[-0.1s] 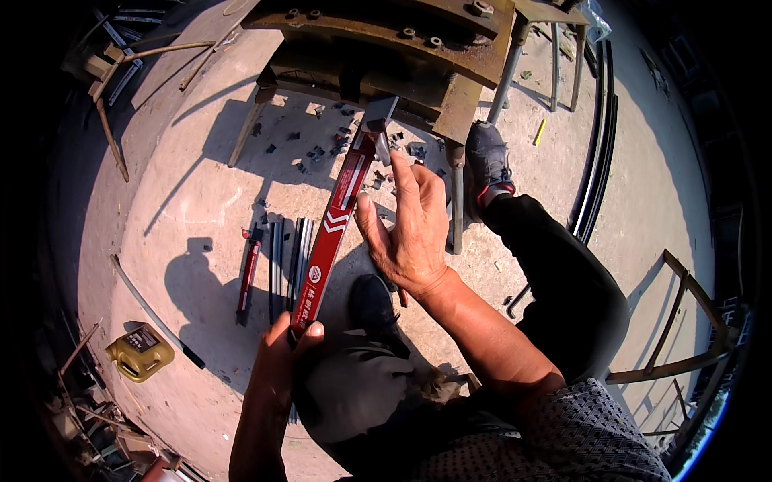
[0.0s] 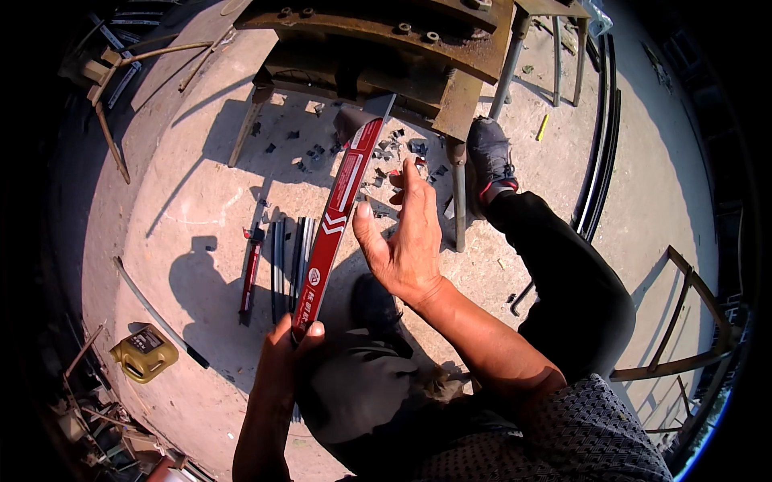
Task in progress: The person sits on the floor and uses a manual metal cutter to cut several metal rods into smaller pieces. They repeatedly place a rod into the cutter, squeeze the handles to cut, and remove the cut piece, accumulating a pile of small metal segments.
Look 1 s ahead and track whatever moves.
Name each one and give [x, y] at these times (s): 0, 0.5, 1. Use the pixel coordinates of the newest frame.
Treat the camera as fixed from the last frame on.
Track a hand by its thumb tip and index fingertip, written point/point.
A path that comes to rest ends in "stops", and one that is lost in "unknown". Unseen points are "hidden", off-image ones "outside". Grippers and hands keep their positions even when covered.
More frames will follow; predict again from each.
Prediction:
right hand: [360, 212]/[402, 167] [326, 184]/[324, 204] [326, 189]/[330, 202]

